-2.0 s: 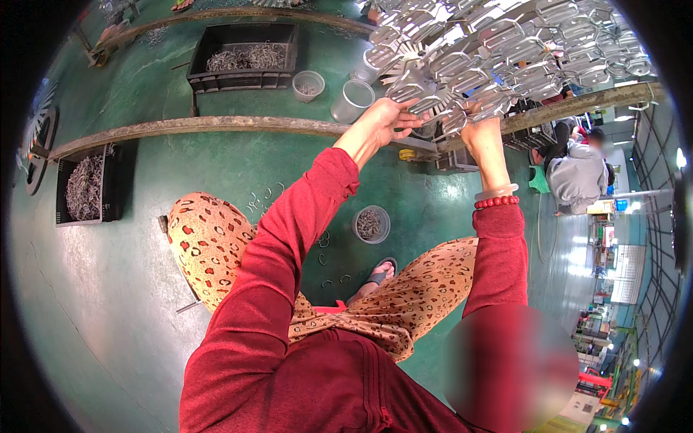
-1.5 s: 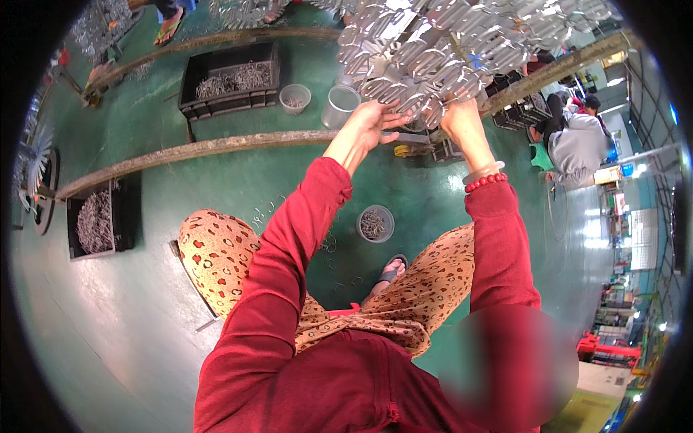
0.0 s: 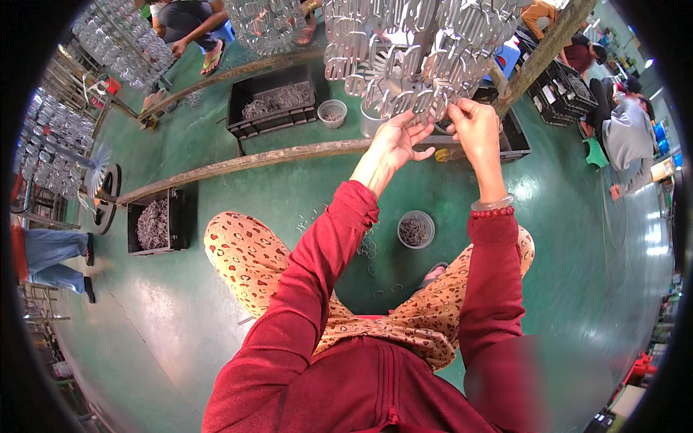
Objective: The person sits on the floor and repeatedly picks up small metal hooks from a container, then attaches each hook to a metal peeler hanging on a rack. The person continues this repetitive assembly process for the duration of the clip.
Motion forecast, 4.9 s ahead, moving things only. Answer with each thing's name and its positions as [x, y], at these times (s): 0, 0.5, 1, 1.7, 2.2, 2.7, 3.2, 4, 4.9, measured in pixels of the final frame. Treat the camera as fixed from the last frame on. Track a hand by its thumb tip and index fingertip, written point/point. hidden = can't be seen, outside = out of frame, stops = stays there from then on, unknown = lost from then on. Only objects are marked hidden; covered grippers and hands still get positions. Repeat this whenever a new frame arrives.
round spoked rack of metal peelers: [412, 49] [434, 55] [442, 98] [426, 74] [426, 74] [426, 74] [426, 74] [426, 74] [410, 19]
chain of metal peelers: [468, 70] [479, 78] hidden hidden hidden [485, 112] [521, 106] [494, 94] [469, 45]
small metal hook: hidden hidden hidden hidden hidden [455, 186] [496, 160] [471, 153] hidden
left hand: [412, 112]/[420, 112] [426, 115]/[431, 117] [428, 117]/[434, 113] [411, 243]/[413, 240] [415, 238]/[413, 236] [447, 195]/[449, 192] [494, 159]/[496, 156] [461, 153]/[465, 152] [400, 99]/[409, 101]
right hand: [449, 107]/[448, 109] [467, 112]/[464, 117] [476, 108]/[479, 110] [480, 116]/[478, 121] [476, 118]/[478, 127] [486, 131]/[488, 132] [507, 156]/[508, 155] [475, 140]/[481, 143] [443, 102]/[445, 96]

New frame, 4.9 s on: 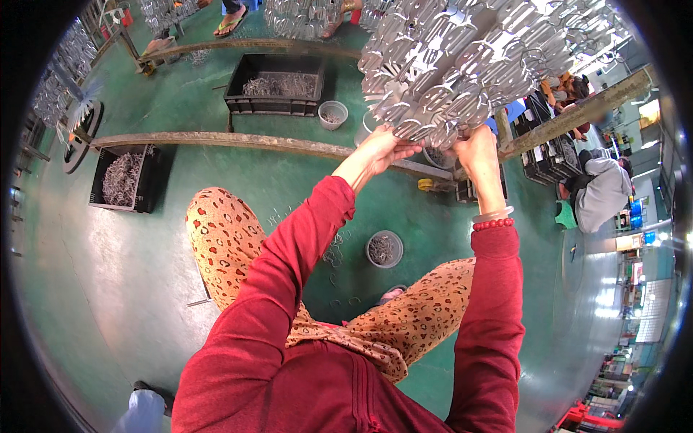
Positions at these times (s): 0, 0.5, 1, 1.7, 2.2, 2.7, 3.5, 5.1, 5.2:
round spoked rack of metal peelers: [460, 63] [480, 60] [497, 66] [490, 60] [474, 63] [464, 58] [449, 60] [453, 75] [453, 75]
chain of metal peelers: [493, 97] [517, 106] [535, 109] [525, 100] [506, 105] hidden hidden hidden hidden
left hand: [411, 125]/[418, 129] [421, 141]/[427, 145] [425, 144]/[432, 143] [424, 145]/[430, 147] [420, 143]/[423, 142] [419, 145]/[422, 148] [413, 146]/[416, 142] [377, 244]/[380, 240] [383, 242]/[384, 239]
right hand: [451, 141]/[454, 135] [461, 144]/[463, 134] [457, 147]/[465, 141] [460, 148]/[461, 137] [458, 147]/[453, 146] [476, 173]/[476, 165] [451, 159]/[451, 157] [464, 176]/[471, 166] [462, 173]/[469, 164]

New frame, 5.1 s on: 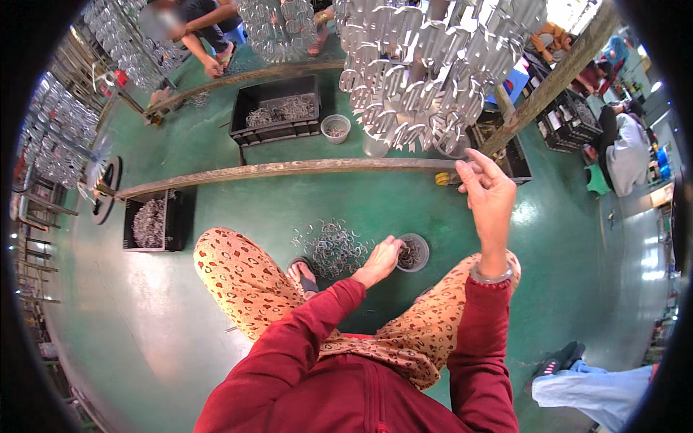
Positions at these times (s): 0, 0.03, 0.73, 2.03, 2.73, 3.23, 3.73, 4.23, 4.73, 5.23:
round spoked rack of metal peelers: [428, 63] [428, 63] [428, 63] [434, 49] [455, 47] [456, 54] [446, 53] [431, 27] [429, 70] [422, 64]
chain of metal peelers: [472, 106] [473, 105] [514, 103] [475, 67] [501, 65] [495, 71] [484, 71] hidden hidden hidden
left hand: [400, 250]/[403, 245] [404, 246]/[406, 243] [453, 162]/[459, 166] [391, 115]/[402, 118] [406, 132]/[414, 133] [400, 130]/[410, 133] [395, 129]/[403, 131] [388, 132]/[398, 133] [405, 147]/[411, 144] [404, 146]/[407, 146]
right hand: [460, 165]/[468, 152] [458, 163]/[466, 151] [469, 159]/[466, 159] [432, 125]/[436, 128] [441, 124]/[437, 120] [434, 139]/[434, 119] [418, 124]/[420, 121] [434, 139]/[434, 132] [454, 166]/[456, 149] [459, 162]/[462, 140]

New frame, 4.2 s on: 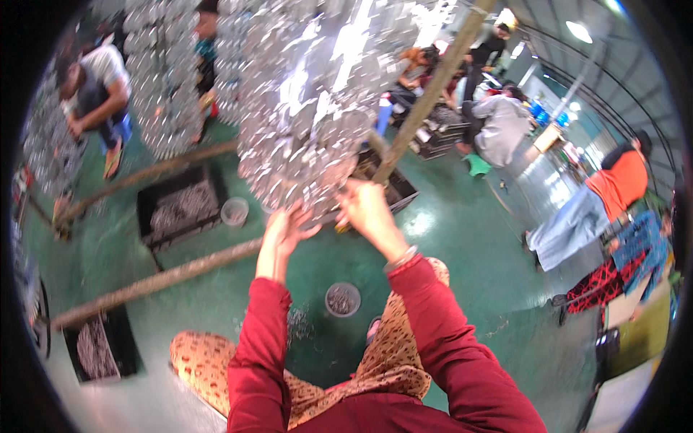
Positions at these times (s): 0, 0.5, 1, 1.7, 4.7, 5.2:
round translucent plastic tub: [342, 299] [342, 299] [342, 299] [342, 299] [323, 260] [318, 256]
round spoked rack of metal peelers: [316, 97] [323, 145] [327, 142] [330, 167] hidden hidden
left hand: [294, 202]/[302, 201] [314, 211]/[317, 207] [313, 211]/[315, 210] [318, 214]/[322, 211] [309, 265]/[301, 268] [321, 301]/[315, 298]
right hand: [340, 197]/[337, 191] [361, 213]/[357, 198] [366, 209]/[362, 190] [358, 193]/[357, 187] unknown

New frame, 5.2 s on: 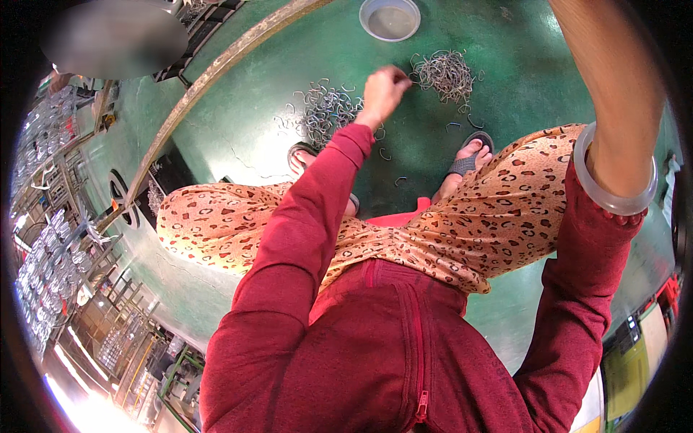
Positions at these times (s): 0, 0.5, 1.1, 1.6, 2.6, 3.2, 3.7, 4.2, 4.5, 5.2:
small metal hook: hidden hidden [467, 5] outside outside hidden hidden hidden hidden hidden
left hand: [409, 82]/[401, 75] [474, 126]/[470, 125] [457, 16]/[465, 19] outside outside outside outside outside outside outside

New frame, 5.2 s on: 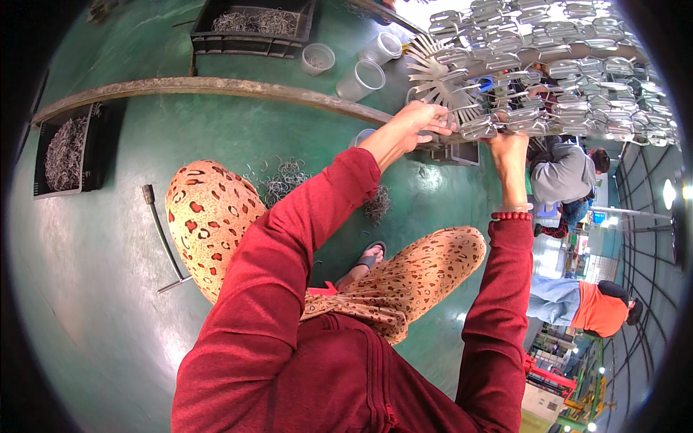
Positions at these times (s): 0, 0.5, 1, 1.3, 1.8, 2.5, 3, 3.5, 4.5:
round spoked rack of metal peelers: [531, 67] [532, 83] [524, 85] [533, 83] [543, 82] [574, 90] [581, 98] [584, 76] [581, 103]
chain of metal peelers: [563, 122] [553, 110] [543, 108] [542, 108] hidden hidden hidden hidden hidden
left hand: [444, 110]/[452, 118] [443, 110]/[442, 114] [433, 103]/[437, 111] [432, 103]/[434, 107] [431, 103]/[436, 106] [421, 97]/[432, 100] [427, 108]/[435, 105] [418, 99]/[426, 103] [432, 121]/[434, 118]
right hand: [485, 124]/[489, 116] [472, 126]/[486, 112] [480, 120]/[486, 108] [486, 135]/[490, 116] [479, 157]/[490, 132] [479, 138]/[487, 129] [482, 138]/[490, 131] [479, 129]/[485, 127] [489, 130]/[484, 121]

